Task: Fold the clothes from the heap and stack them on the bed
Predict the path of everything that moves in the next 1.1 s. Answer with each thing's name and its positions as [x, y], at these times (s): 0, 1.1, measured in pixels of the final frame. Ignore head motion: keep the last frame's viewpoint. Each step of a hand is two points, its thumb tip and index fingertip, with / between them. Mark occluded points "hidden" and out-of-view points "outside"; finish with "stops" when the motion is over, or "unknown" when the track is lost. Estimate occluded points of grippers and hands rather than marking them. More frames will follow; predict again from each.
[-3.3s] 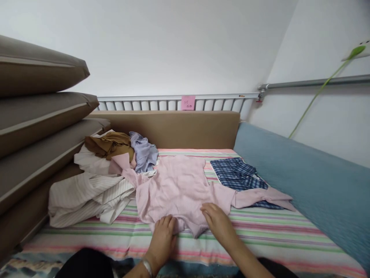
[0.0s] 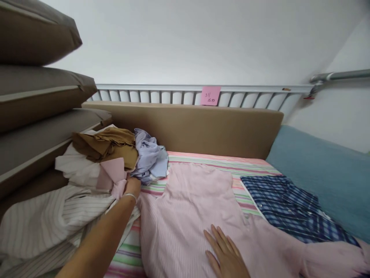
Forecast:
pink ribbed long-sleeved top: [198, 225] [199, 237]
right hand: [209, 253]/[204, 233] outside

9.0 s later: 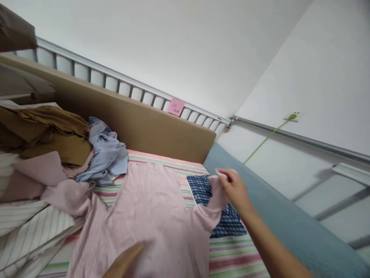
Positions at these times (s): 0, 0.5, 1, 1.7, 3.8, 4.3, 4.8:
pink ribbed long-sleeved top: [145, 228] [141, 227] [144, 220] [141, 223] [146, 212] [159, 211] [151, 224]
right hand: [220, 179]/[217, 175] [179, 188]/[179, 187] unknown

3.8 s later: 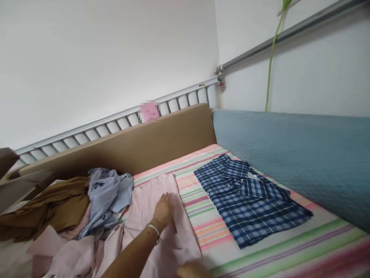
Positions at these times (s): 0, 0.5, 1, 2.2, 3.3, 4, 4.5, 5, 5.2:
pink ribbed long-sleeved top: [151, 243] [167, 235] [152, 260] outside outside [154, 273] [159, 262] [155, 276] outside
left hand: [173, 203]/[170, 195] [182, 183]/[177, 177] [117, 225]/[119, 225] outside [50, 246]/[50, 251] outside outside [54, 275]/[60, 275] outside

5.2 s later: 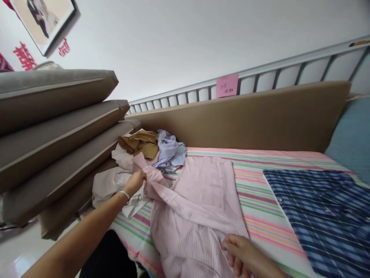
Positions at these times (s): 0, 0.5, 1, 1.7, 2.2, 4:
left hand: [142, 179]/[146, 181] [153, 201]/[152, 200] unknown
right hand: [220, 242]/[224, 250] [219, 240]/[218, 242] [222, 242]/[225, 246] [227, 230]/[232, 238] [226, 231]/[234, 238] [225, 232]/[233, 241]

